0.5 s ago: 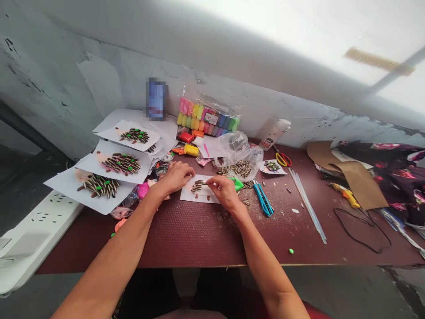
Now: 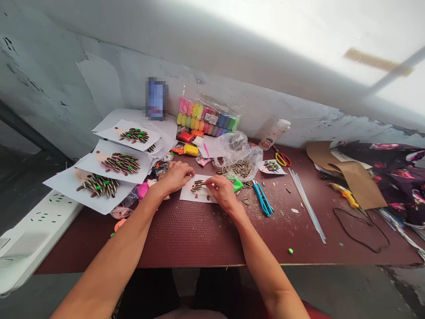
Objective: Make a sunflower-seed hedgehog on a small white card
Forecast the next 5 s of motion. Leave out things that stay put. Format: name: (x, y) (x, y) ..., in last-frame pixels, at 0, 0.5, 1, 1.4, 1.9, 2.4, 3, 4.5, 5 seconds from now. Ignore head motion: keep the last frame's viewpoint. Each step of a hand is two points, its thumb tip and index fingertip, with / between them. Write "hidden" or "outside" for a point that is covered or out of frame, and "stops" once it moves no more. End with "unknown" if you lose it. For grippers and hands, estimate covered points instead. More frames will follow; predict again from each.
right hand: (207, 184)/(203, 185) (207, 184)/(202, 185) (205, 183)/(201, 186) (205, 183)/(201, 186) (215, 174)/(211, 175) (213, 164)/(211, 164) (212, 185)/(207, 186) (206, 185)/(202, 187) (213, 181)/(209, 182)

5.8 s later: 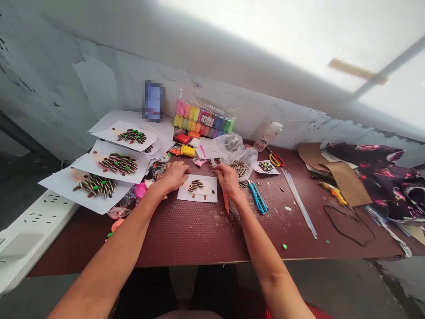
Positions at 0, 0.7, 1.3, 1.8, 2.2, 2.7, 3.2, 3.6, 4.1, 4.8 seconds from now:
striped sunflower seed: (213, 169) (207, 182) (202, 188) (200, 188) (200, 188) hidden hidden hidden hidden hidden
right hand: (216, 171)/(212, 170) (209, 181)/(207, 182) (206, 188)/(203, 189) (204, 188)/(201, 188) (204, 187)/(201, 190) (204, 188)/(201, 188) (215, 171)/(213, 172) (216, 169)/(213, 170) (206, 187)/(201, 188) (202, 189)/(199, 191)

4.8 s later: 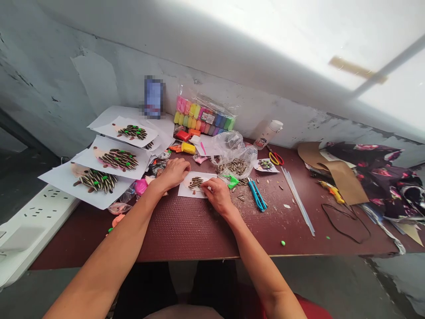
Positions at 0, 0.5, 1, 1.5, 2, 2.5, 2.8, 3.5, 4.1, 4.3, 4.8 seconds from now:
striped sunflower seed: hidden hidden hidden hidden hidden hidden hidden (210, 172) (206, 178) (205, 178) (206, 182)
right hand: (202, 186)/(199, 187) (201, 187)/(198, 188) (201, 186)/(198, 187) (204, 184)/(202, 187) (214, 184)/(212, 187) (218, 179)/(215, 180) (219, 172)/(216, 173) (212, 175)/(208, 172) (208, 178)/(204, 176) (208, 179)/(204, 177) (205, 180)/(203, 176)

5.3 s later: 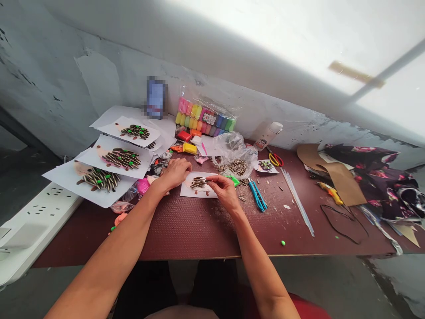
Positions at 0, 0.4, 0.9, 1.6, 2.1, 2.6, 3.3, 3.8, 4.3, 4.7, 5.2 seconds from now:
striped sunflower seed: hidden hidden hidden hidden hidden hidden hidden hidden (205, 181) (199, 188) (197, 189)
right hand: (206, 182)/(204, 181) (206, 183)/(205, 184) (205, 187)/(203, 189) (202, 187)/(200, 189) (201, 187)/(199, 191) (207, 184)/(204, 187) (219, 166)/(218, 166) (219, 167)/(216, 167) (209, 182)/(205, 182) (202, 189)/(199, 190) (199, 188)/(196, 190)

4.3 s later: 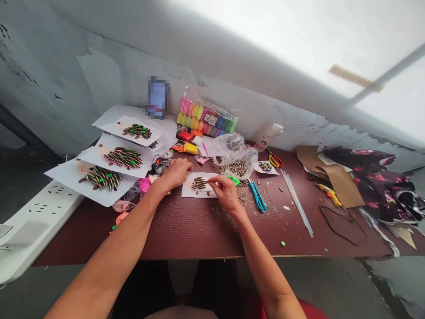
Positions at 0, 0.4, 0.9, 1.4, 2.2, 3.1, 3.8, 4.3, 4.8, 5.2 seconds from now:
striped sunflower seed: (206, 182) (200, 188) (198, 189) hidden hidden hidden hidden hidden hidden hidden
striped sunflower seed: hidden hidden hidden hidden hidden hidden hidden (209, 170) (203, 177) (202, 177)
right hand: (210, 182)/(206, 182) (203, 190)/(200, 190) (200, 188)/(197, 191) (200, 188)/(197, 191) (220, 176)/(215, 177) (214, 162)/(213, 160) (213, 160)/(213, 160) (213, 170)/(208, 170) (208, 176)/(203, 176) (206, 176)/(201, 177)

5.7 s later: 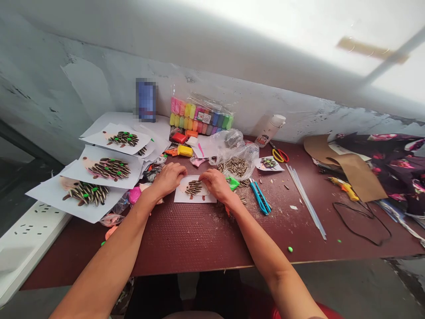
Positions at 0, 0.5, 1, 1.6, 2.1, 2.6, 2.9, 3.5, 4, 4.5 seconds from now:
striped sunflower seed: hidden hidden hidden (215, 162) (205, 178) (201, 181) (200, 181) (199, 182) hidden hidden
right hand: (203, 178)/(198, 180) (208, 173)/(203, 173) (221, 164)/(221, 166) (219, 163)/(217, 164) (207, 178)/(205, 179) (205, 180)/(202, 182) (204, 180)/(201, 182) (202, 180)/(199, 183) (211, 175)/(205, 176) (219, 168)/(216, 172)

